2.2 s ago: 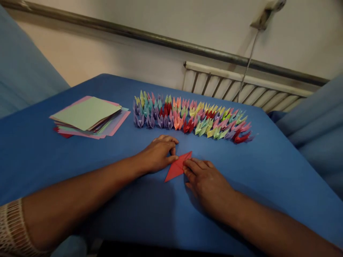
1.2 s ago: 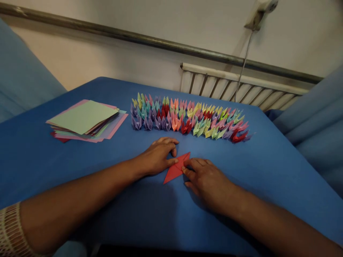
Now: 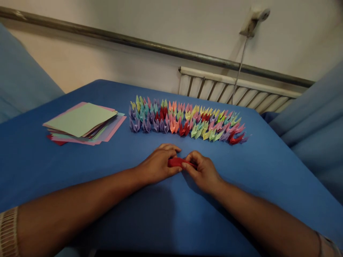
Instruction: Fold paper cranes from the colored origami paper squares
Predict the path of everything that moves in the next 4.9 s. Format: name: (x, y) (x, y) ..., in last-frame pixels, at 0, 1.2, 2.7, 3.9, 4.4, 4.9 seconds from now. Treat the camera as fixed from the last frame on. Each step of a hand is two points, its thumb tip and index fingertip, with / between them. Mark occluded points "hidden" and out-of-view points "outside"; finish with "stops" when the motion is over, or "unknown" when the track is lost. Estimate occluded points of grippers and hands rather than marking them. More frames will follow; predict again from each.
folded red origami paper: (178, 163) (185, 155) (184, 155) (183, 147) (181, 144) (184, 148)
left hand: (182, 170)/(176, 166) (184, 161)/(185, 153) (184, 157)/(183, 162) (183, 156)/(182, 143) (180, 148)/(180, 141) (182, 156)/(183, 144)
right hand: (184, 164)/(186, 166) (190, 150)/(190, 165) (192, 149)/(187, 161) (190, 156)/(186, 159) (189, 156)/(186, 158) (193, 150)/(186, 158)

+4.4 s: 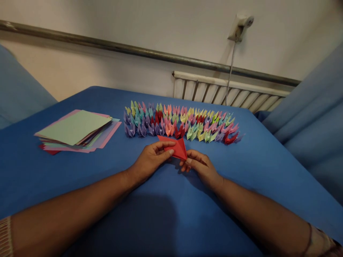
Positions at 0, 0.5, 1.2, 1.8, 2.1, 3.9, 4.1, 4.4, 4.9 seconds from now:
folded red origami paper: (176, 148) (179, 151) (179, 151) (180, 153) (180, 156) (170, 150) (166, 145) (171, 150) (170, 148)
left hand: (176, 151)/(176, 144) (178, 159)/(179, 147) (177, 155)/(178, 148) (178, 156)/(180, 149) (180, 167)/(182, 152) (173, 148)/(172, 146) (171, 144)/(168, 141) (174, 147)/(171, 145) (172, 146)/(170, 144)
right hand: (184, 159)/(182, 161) (188, 153)/(183, 161) (191, 150)/(183, 162) (184, 156)/(183, 150) (185, 157)/(184, 149) unknown

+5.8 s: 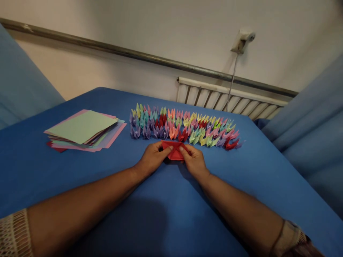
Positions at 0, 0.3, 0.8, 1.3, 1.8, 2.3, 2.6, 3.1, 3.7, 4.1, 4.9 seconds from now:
left hand: (174, 148)/(175, 148) (175, 151)/(173, 145) (173, 149)/(169, 149) (173, 149)/(171, 148) (173, 146)/(171, 147) (173, 148)/(171, 146) (170, 148)/(168, 147) (173, 147)/(166, 132) (172, 145)/(165, 131) (175, 150)/(174, 148) (174, 148)/(175, 142)
right hand: (180, 148)/(176, 151) (177, 152)/(178, 158) (178, 153)/(177, 157) (180, 153)/(175, 147) (180, 151)/(176, 148) (180, 152)/(174, 146) (182, 152)/(177, 149) (181, 151)/(182, 148) (178, 151)/(180, 146) (179, 149)/(178, 153) (178, 150)/(179, 159)

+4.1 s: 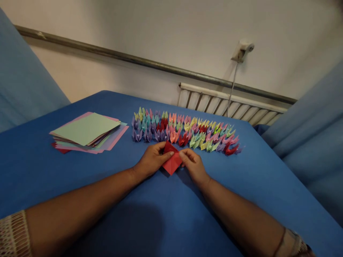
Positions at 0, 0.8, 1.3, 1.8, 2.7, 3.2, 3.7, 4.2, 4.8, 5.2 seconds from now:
left hand: (176, 153)/(175, 151) (175, 152)/(176, 146) (176, 153)/(175, 145) (173, 152)/(172, 146) (173, 148)/(177, 144) (176, 155)/(177, 145) (176, 154)/(174, 151) (175, 154)/(174, 154) (178, 153)/(176, 155) (178, 157)/(174, 152)
right hand: (180, 153)/(178, 157) (179, 154)/(179, 163) (181, 152)/(183, 156) (177, 159)/(176, 145) (183, 152)/(182, 150) (182, 153)/(182, 151) (178, 158)/(177, 154) (178, 157)/(175, 156) (180, 154)/(180, 155) (184, 152)/(180, 156)

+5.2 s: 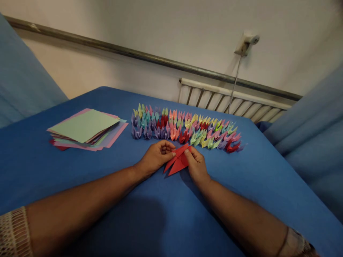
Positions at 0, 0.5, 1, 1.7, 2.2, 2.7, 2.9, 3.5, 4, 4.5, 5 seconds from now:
left hand: (178, 155)/(174, 150) (179, 154)/(177, 150) (178, 153)/(174, 156) (178, 152)/(178, 153) (179, 154)/(177, 152) (178, 152)/(175, 159) (176, 149)/(173, 156) (179, 152)/(178, 160) (177, 148)/(176, 160) (174, 148)/(171, 155) (177, 148)/(174, 156)
right hand: (185, 149)/(180, 153) (177, 155)/(181, 148) (178, 155)/(181, 149) (179, 153)/(181, 153) (178, 155)/(179, 154) (177, 156)/(180, 151) (177, 157)/(178, 152) (178, 152)/(180, 156) (176, 155)/(180, 157) stops

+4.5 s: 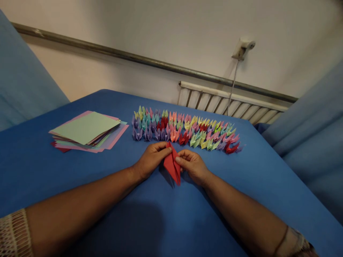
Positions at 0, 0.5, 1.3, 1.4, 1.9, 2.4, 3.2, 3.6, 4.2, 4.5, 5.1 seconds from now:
folded red origami paper: (173, 163) (173, 162) (173, 155) (175, 153) (175, 157) (174, 158) (175, 161) (180, 165) (183, 164) (184, 164) (177, 163)
left hand: (174, 150)/(171, 156) (177, 149)/(174, 157) (177, 150)/(175, 152) (179, 153)/(176, 152) (179, 155)/(179, 153) (179, 157)/(179, 153) (180, 161)/(179, 153) (179, 162)/(179, 156) (179, 174)/(187, 169) (177, 186)/(185, 168) (168, 187)/(169, 161)
right hand: (176, 159)/(177, 160) (176, 156)/(178, 161) (172, 161)/(175, 159) (173, 159)/(176, 158) (180, 154)/(183, 151) (183, 153)/(186, 148) (186, 149)/(190, 146) (190, 165)/(190, 161) (192, 164)/(193, 163) (193, 165)/(190, 158) (181, 191)/(180, 167)

